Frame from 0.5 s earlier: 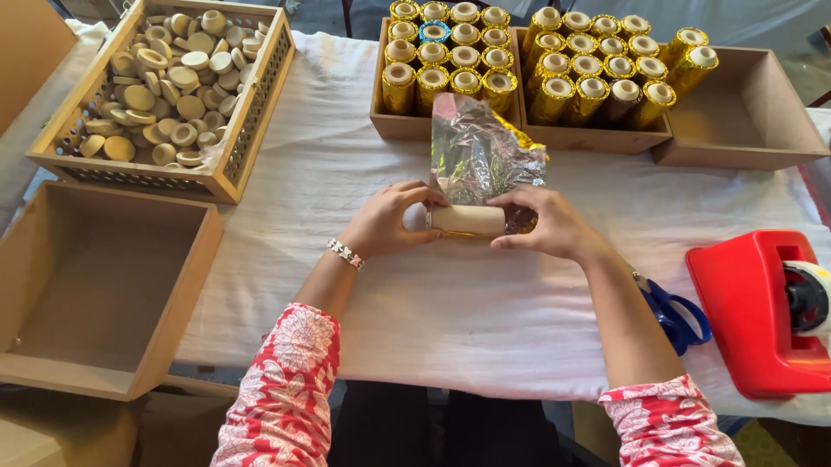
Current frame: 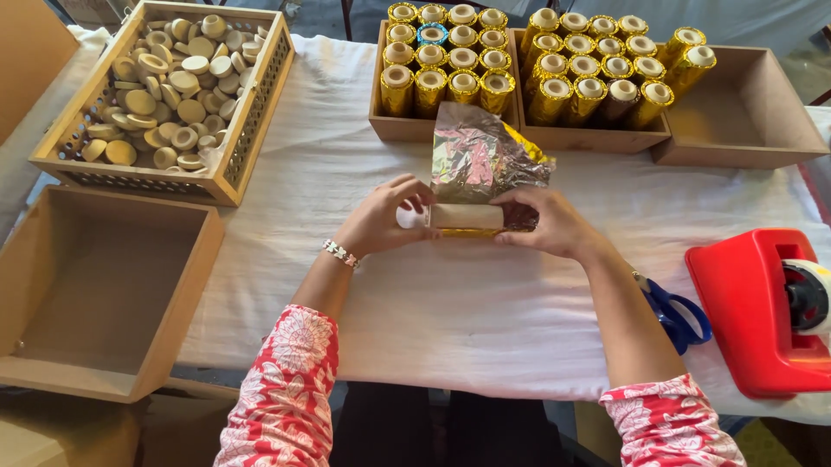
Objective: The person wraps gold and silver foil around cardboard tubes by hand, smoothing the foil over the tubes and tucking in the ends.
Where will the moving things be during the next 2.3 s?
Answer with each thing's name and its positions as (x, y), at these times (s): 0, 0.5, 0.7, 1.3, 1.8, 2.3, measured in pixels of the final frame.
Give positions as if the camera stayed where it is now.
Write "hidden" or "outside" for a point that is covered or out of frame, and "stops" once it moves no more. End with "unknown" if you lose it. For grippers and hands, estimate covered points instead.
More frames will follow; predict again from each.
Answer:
gold and silver foil sheet: (486, 166) (493, 183) (484, 180) (483, 179) (482, 170) (473, 173)

